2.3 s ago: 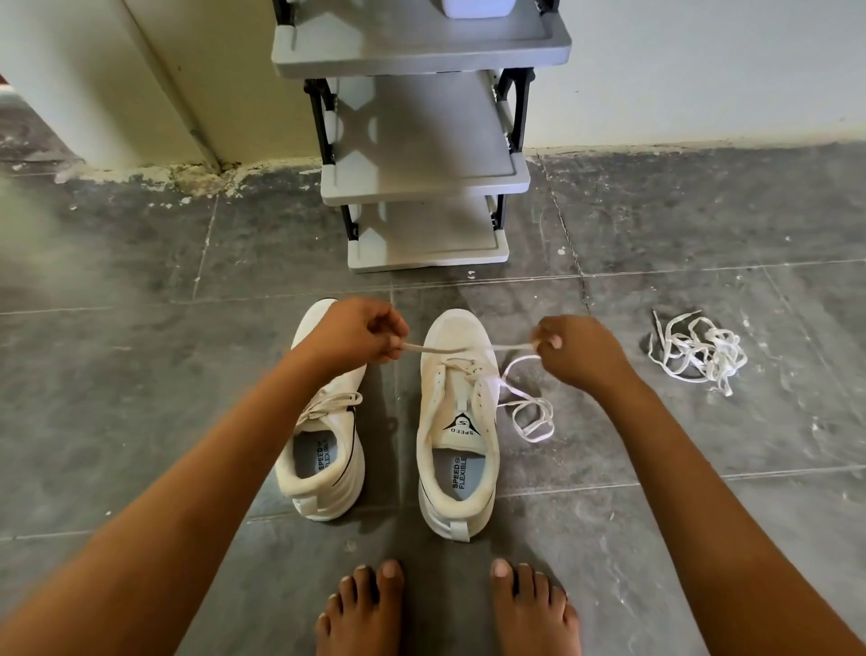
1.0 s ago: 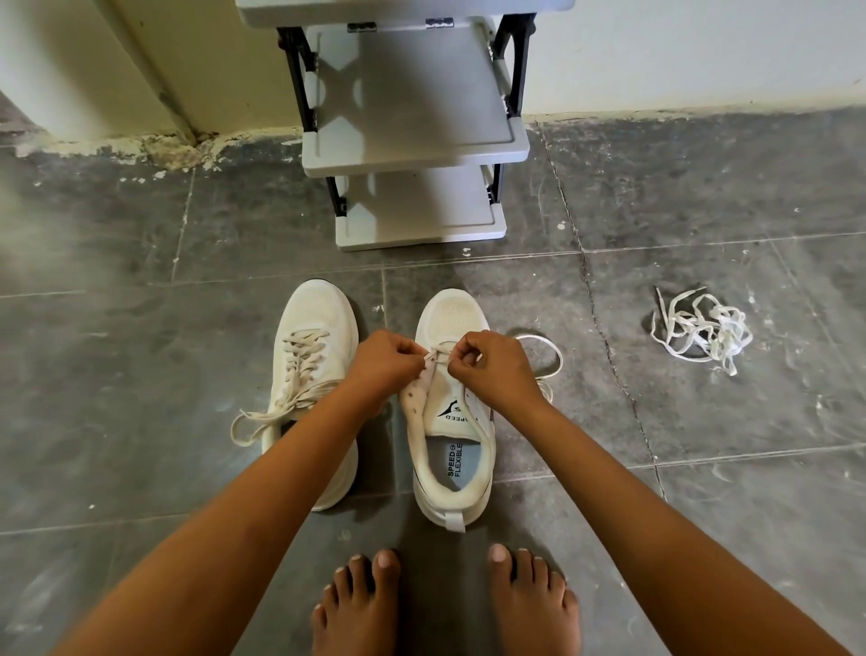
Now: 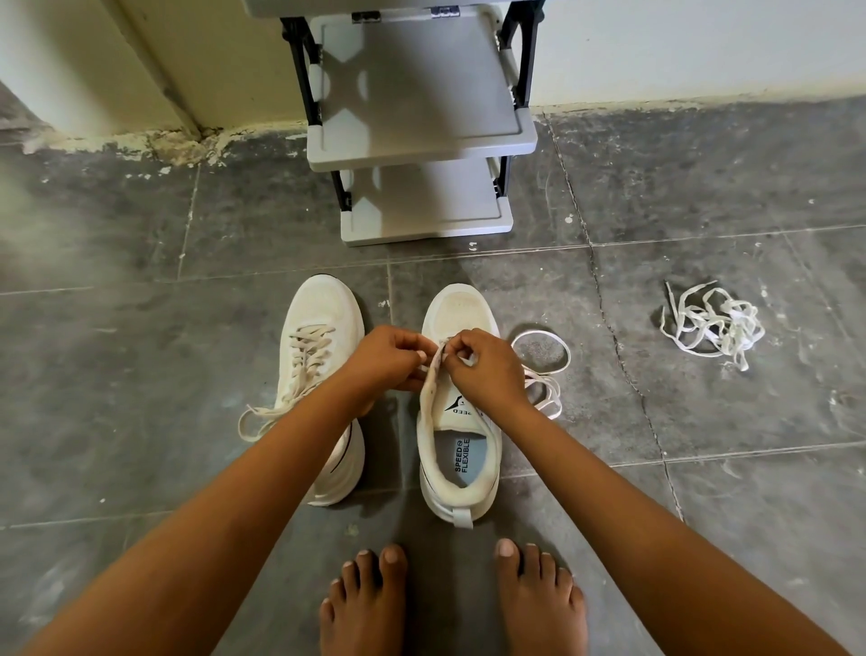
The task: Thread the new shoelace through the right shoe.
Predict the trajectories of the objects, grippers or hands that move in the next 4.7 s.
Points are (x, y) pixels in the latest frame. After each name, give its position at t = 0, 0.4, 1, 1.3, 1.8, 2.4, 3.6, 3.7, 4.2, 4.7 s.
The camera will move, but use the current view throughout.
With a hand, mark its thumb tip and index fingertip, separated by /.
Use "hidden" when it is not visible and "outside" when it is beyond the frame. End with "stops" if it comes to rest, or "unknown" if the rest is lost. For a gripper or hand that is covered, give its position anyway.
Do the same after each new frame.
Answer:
white shoelace: (525, 360) (525, 360) (452, 345) (422, 342) (402, 307) (449, 347) (466, 349) (468, 352) stops
left hand: (417, 355)/(440, 355) (434, 352)/(434, 350) (387, 312)/(400, 306) (275, 230)/(276, 215) (364, 414)/(373, 414) (440, 344)/(422, 357) (457, 344)/(457, 346) (465, 349)/(464, 348) (474, 349)/(470, 352) (474, 352)/(469, 358)
right hand: (447, 351)/(446, 357) (447, 346)/(446, 345) (448, 367)/(462, 322) (443, 368)/(461, 320) (445, 377)/(467, 324) (441, 385)/(476, 317) (481, 364)/(481, 366) (492, 366)/(481, 370) (497, 367)/(487, 364) (495, 367)/(485, 363)

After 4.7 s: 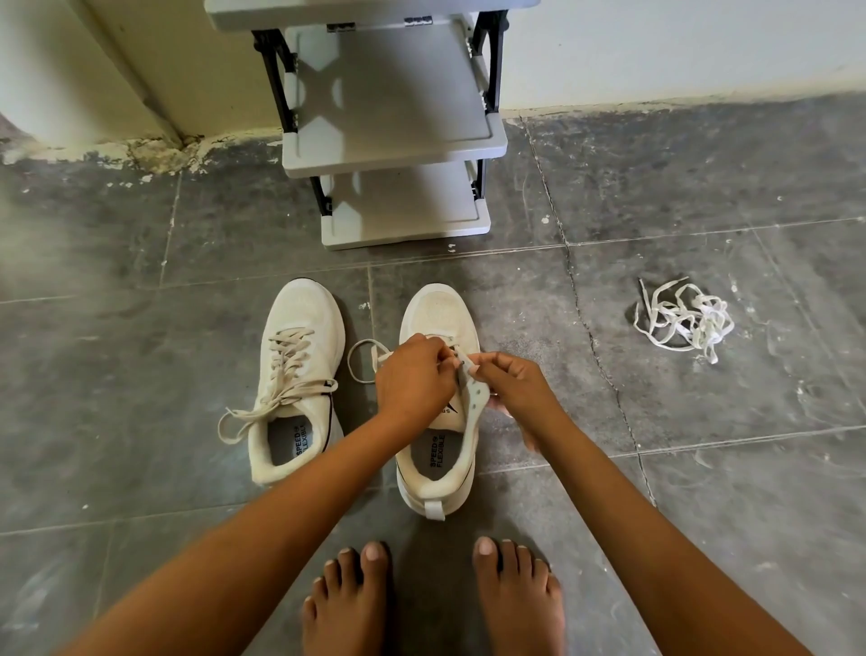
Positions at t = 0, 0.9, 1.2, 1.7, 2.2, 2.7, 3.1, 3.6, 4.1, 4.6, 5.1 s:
white shoelace: (449, 352) (450, 351) (454, 354) (451, 353) (451, 349) (448, 348) (450, 350) (451, 353) (489, 350) (452, 353) (494, 373)
left hand: (449, 350)/(446, 356) (446, 363)/(447, 364) (451, 362)/(455, 362) (448, 357)/(452, 362) (446, 352)/(453, 359) (446, 362)/(455, 358) (443, 352)/(449, 350) (445, 349)/(435, 342) (415, 368)/(405, 358) (415, 365)/(406, 366) (416, 361)/(406, 368)
right hand: (470, 364)/(460, 361) (464, 368)/(460, 357) (459, 370)/(458, 362) (462, 370)/(460, 358) (461, 370)/(460, 361) (460, 367)/(458, 359) (460, 370)/(459, 359) (462, 366)/(459, 360) (554, 255)/(535, 259) (466, 356)/(476, 363) (571, 197)/(578, 228)

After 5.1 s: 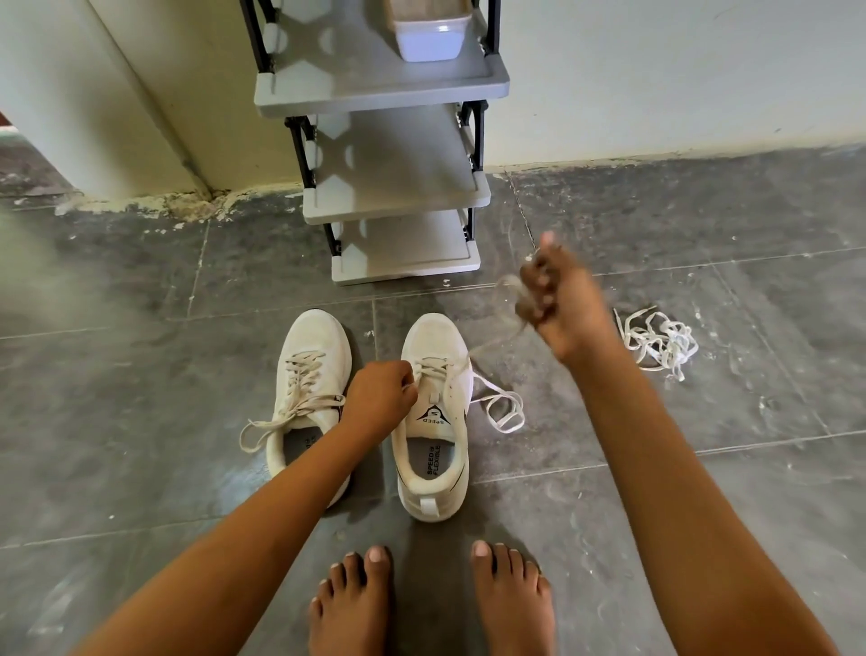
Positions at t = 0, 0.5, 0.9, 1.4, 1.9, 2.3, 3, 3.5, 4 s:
white shoelace: (480, 381) (484, 378) (495, 406) (478, 410) (472, 403) (483, 430) (480, 435) (422, 371) (432, 369)
left hand: (415, 378)/(406, 385) (408, 376)/(398, 380) (409, 374)/(396, 378) (408, 377)/(398, 380) (408, 382)/(411, 378) (399, 389)/(411, 380) (397, 378)/(415, 373) (368, 332)/(378, 334) (406, 370)/(394, 385)
right hand: (537, 238)/(542, 262) (511, 358)/(516, 365) (512, 411)/(511, 430) (487, 394)/(482, 387) (477, 350)/(470, 347) (427, 377)/(429, 378) (419, 370)/(424, 375) (414, 397)/(434, 351) (421, 399)/(442, 351)

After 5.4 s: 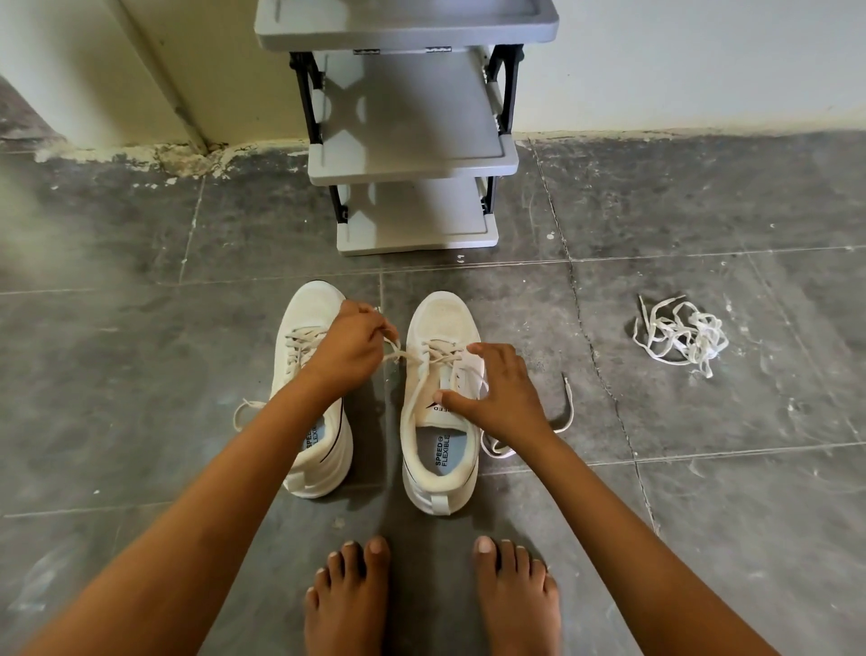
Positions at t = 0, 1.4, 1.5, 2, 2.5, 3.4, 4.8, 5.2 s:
white shoelace: (438, 353) (465, 372) (461, 367) (489, 370) (481, 381) (496, 400) (501, 426) (491, 438)
left hand: (372, 328)/(394, 338) (452, 365)/(458, 355) (446, 372)/(457, 364) (427, 389)/(415, 369) (424, 390)/(413, 371) (424, 389)/(415, 373) (425, 379)/(420, 371) (407, 381)/(420, 374)
right hand: (436, 392)/(468, 345) (475, 376)/(467, 373) (473, 374)/(468, 375) (601, 239)/(615, 242) (480, 351)/(476, 360) (487, 359)/(487, 378) (519, 342)/(513, 332) (443, 368)/(443, 365)

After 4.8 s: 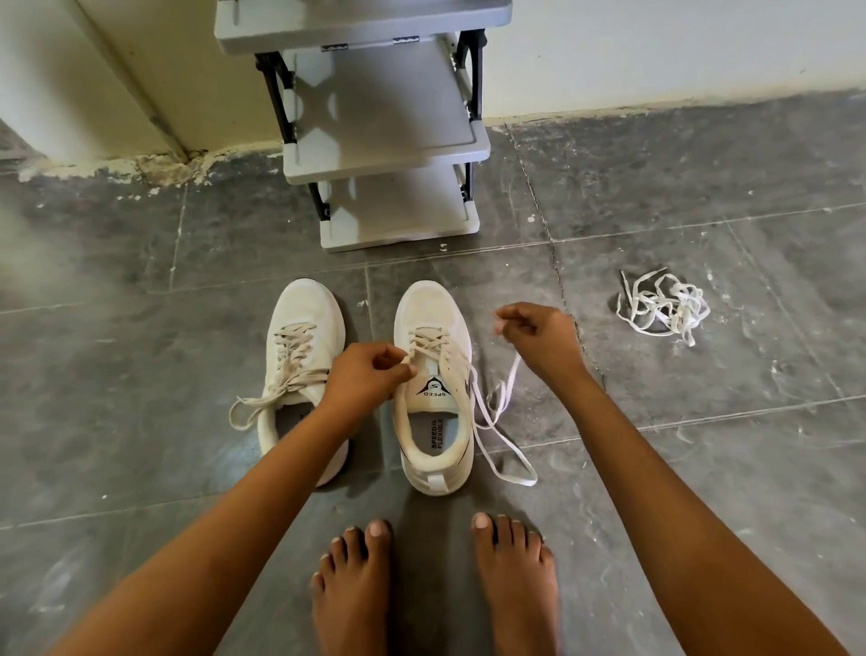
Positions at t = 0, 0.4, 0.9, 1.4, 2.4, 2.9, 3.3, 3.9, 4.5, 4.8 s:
white shoelace: (490, 406) (480, 418) (422, 356) (419, 354) (422, 350) (423, 348) (422, 349) (413, 347) (421, 342) (423, 345)
left hand: (412, 366)/(408, 358) (395, 369)/(407, 361) (396, 368)/(408, 360) (398, 366)/(408, 358) (385, 340)/(395, 344) (383, 495)/(379, 463) (402, 351)/(395, 358) (388, 499)/(384, 463) (375, 312)/(370, 306) (388, 322)/(408, 322)
right hand: (502, 324)/(496, 315) (429, 354)/(429, 351) (424, 354)/(425, 354) (419, 353)/(423, 358) (422, 363)/(436, 328) (421, 378)/(441, 326) (420, 378)/(440, 328) (416, 380)/(439, 331) (423, 384)/(448, 330) (441, 367)/(453, 374)

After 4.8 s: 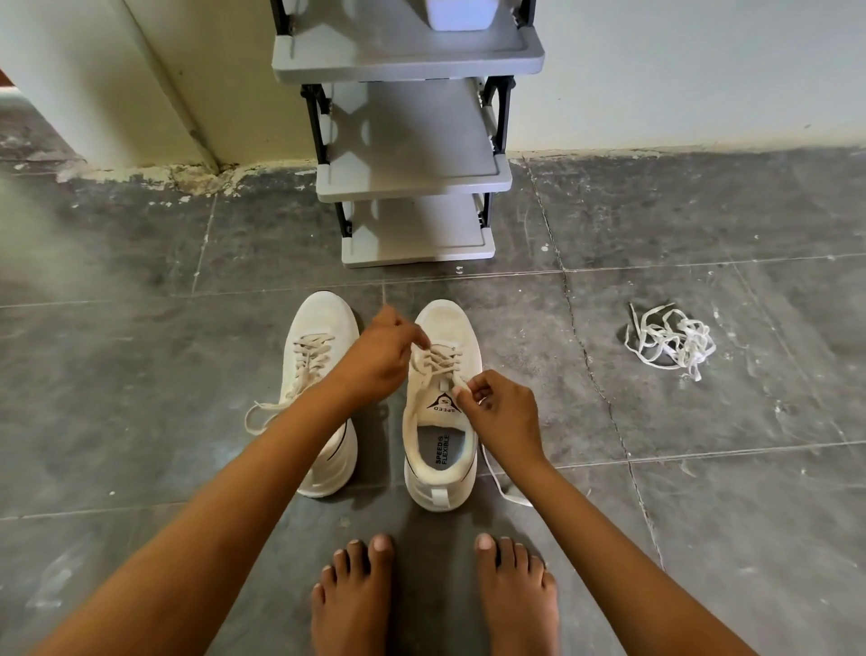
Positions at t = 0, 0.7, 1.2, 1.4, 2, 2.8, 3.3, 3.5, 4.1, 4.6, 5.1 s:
white shoelace: (438, 363) (462, 384) (467, 384) (463, 382) (462, 383) (452, 364) (450, 366) (456, 369) (485, 378) (479, 378) (489, 401)
left hand: (407, 337)/(425, 339) (454, 374)/(459, 374) (463, 371)/(459, 368) (454, 367)/(459, 369) (455, 372)/(455, 373) (453, 388)/(464, 387) (447, 382)/(440, 368) (448, 381)/(446, 369) (438, 395)/(417, 377) (424, 385)/(411, 392) (424, 383)/(415, 377)
right hand: (454, 385)/(465, 393) (474, 390)/(463, 393) (466, 389)/(466, 384) (465, 388)/(465, 387) (465, 384)/(463, 385) (475, 389)/(462, 378) (461, 384)/(458, 380) (467, 379)/(465, 383) (601, 242)/(605, 247) (487, 356)/(480, 362) (495, 356)/(500, 375)

